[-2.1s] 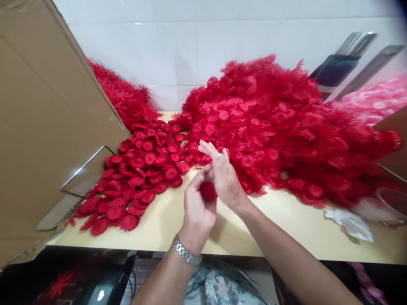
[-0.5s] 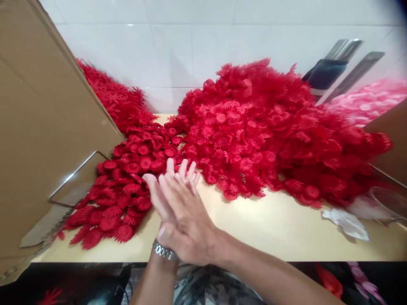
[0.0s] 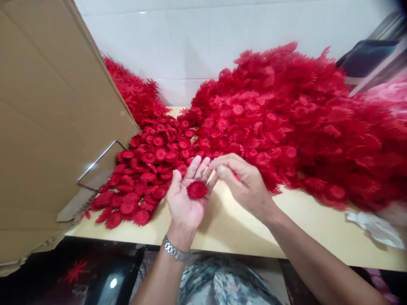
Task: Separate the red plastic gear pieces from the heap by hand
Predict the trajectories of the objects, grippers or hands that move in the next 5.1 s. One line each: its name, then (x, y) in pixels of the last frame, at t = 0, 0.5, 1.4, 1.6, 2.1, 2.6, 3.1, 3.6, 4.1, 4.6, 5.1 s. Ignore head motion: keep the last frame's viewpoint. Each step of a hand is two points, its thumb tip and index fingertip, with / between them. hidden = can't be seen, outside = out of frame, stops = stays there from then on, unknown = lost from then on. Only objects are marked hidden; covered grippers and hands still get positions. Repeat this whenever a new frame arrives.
stack of red plastic gear pieces: (197, 190) (213, 194) (217, 203) (224, 206) (228, 207) (223, 198) (234, 196) (228, 199) (233, 198) (226, 195) (231, 197)
left hand: (178, 167)/(199, 157) (219, 194)/(220, 181) (222, 197)/(227, 201) (226, 197)/(236, 199) (234, 209)/(235, 196) (232, 192)/(230, 191) (240, 184)/(240, 201) (223, 185)/(234, 187) (238, 196)/(243, 193) (226, 190)/(231, 182) (233, 191)/(239, 191)
right hand: (216, 169)/(205, 165) (219, 194)/(219, 198) (224, 207)/(227, 203) (223, 211)/(230, 209) (238, 201)/(232, 206) (297, 129)/(286, 125) (231, 200)/(235, 199) (278, 139)/(274, 129) (237, 193)/(232, 198) (260, 148)/(254, 137) (234, 191)/(229, 196)

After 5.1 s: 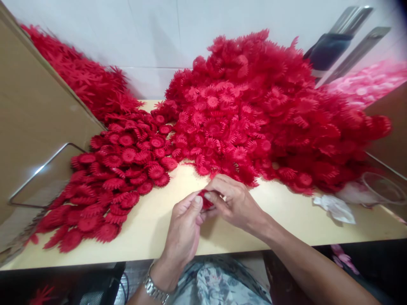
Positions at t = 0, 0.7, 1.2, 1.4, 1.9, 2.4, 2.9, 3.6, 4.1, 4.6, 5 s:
stack of red plastic gear pieces: (206, 200) (205, 197) (203, 198) (203, 196) (208, 198) (201, 196) (207, 196) (194, 191) (195, 192) (200, 199) (197, 203)
left hand: (207, 194)/(214, 192) (198, 191)/(208, 192) (207, 193)/(211, 197) (198, 193)/(206, 185) (206, 196)/(214, 193) (198, 193)/(206, 186) (203, 192)/(207, 201) (194, 190)/(199, 190) (193, 190)/(196, 186) (203, 198)/(209, 192) (194, 199)/(202, 194)
right hand: (210, 193)/(205, 198) (204, 196)/(208, 188) (223, 173)/(211, 175) (260, 114)/(244, 110) (205, 197)/(206, 201) (249, 133)/(235, 129) (200, 198)/(204, 203) (214, 170)/(201, 171) (256, 125)/(240, 121) (204, 193)/(202, 198) (205, 196)/(195, 197)

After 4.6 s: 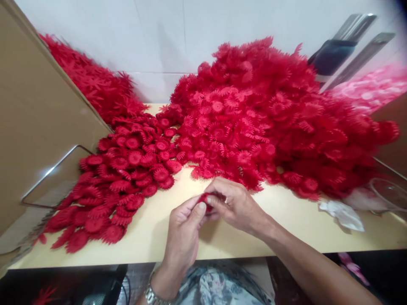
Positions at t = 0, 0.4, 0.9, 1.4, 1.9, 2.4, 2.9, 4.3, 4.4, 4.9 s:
stack of red plastic gear pieces: (205, 202) (202, 206) (193, 201) (204, 200) (189, 207) (199, 203) (201, 207) (197, 219) (201, 216) (196, 214)
left hand: (209, 201)/(214, 195) (199, 201)/(207, 197) (193, 198)/(198, 200) (204, 205)/(209, 196) (195, 201)/(198, 202) (197, 199)/(204, 200) (201, 204)/(204, 197) (194, 200)/(197, 225) (202, 206)/(203, 224) (205, 206)/(203, 212)
right hand: (209, 196)/(207, 201) (210, 199)/(200, 200) (233, 168)/(221, 160) (205, 201)/(203, 202) (226, 176)/(212, 175) (199, 203)/(201, 197) (212, 200)/(200, 199) (200, 215)/(207, 221) (209, 205)/(214, 217) (235, 177)/(224, 168)

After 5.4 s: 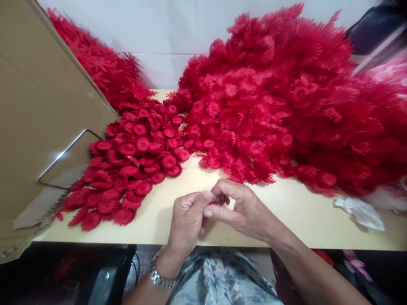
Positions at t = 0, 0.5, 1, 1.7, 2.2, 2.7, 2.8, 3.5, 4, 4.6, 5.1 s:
stack of red plastic gear pieces: (213, 204) (209, 200) (203, 200) (210, 199) (206, 193) (209, 199) (210, 203) (207, 197) (210, 195) (214, 201) (214, 192)
left hand: (209, 191)/(207, 214) (213, 200)/(213, 201) (209, 193)/(207, 204) (213, 202)/(218, 208) (210, 194)/(210, 189) (213, 187)/(211, 203) (212, 187)/(208, 208) (208, 191)/(208, 193) (215, 187)/(211, 199) (213, 195)/(219, 208) (206, 192)/(211, 184)
right hand: (208, 207)/(214, 206) (244, 162)/(235, 162) (228, 185)/(218, 180) (222, 192)/(219, 202) (247, 153)/(245, 158) (224, 187)/(222, 191) (214, 198)/(220, 199) (254, 163)/(249, 163) (242, 179)/(234, 177) (221, 194)/(222, 203) (218, 196)/(221, 200)

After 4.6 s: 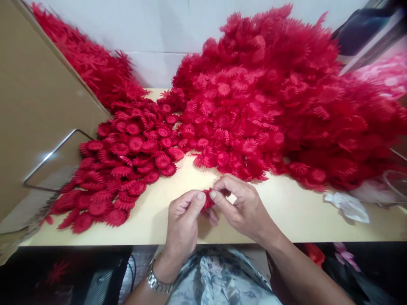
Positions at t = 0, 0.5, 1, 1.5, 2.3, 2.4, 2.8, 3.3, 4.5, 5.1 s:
stack of red plastic gear pieces: (207, 199) (207, 190) (203, 194) (194, 197) (187, 201) (191, 201) (189, 202) (195, 203) (187, 187) (206, 192)
red plastic gear piece: hidden hidden hidden (210, 197) (215, 193) (214, 197) (220, 195) (222, 198) hidden hidden
left hand: (206, 193)/(212, 206) (199, 191)/(204, 182) (199, 189)/(205, 182) (190, 186)/(195, 188) (190, 189)/(198, 197) (207, 195)/(208, 198) (203, 196)/(208, 197) (211, 199)/(213, 198) (198, 184)/(198, 177) (209, 183)/(208, 196)
right hand: (213, 192)/(215, 201) (211, 194)/(214, 198) (209, 195)/(206, 197) (214, 193)/(216, 200) (222, 187)/(219, 195) (221, 190)/(217, 199) (218, 196)/(219, 199) (215, 197)/(229, 209) (275, 94)/(274, 81) (222, 185)/(217, 188)

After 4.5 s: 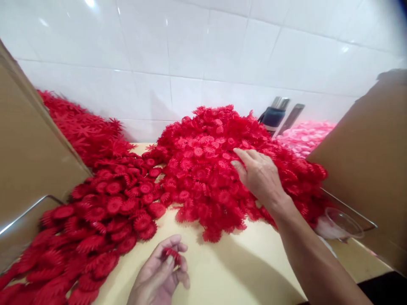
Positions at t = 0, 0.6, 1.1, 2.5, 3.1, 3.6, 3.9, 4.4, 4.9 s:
stack of red plastic gear pieces: (171, 255) (191, 258) (197, 259) (188, 262) (189, 269) (193, 268) (185, 253) (186, 264) (188, 256)
red plastic gear piece: hidden hidden hidden hidden hidden (215, 230) (205, 243) hidden hidden
left hand: (182, 250)/(182, 240) (193, 246)/(193, 263) (198, 262)/(205, 262) (191, 257)/(191, 262) (183, 256)/(188, 282) (184, 262)/(191, 271) (181, 250)/(189, 259) (185, 254)/(185, 245) (194, 249)/(189, 241)
right hand: (235, 161)/(234, 152) (204, 248)/(201, 251) (203, 255)/(201, 260) (244, 169)/(235, 168) (192, 267)/(195, 273) (220, 228)/(222, 231) (209, 247)/(209, 250) (233, 197)/(225, 195) (232, 202)/(220, 198)

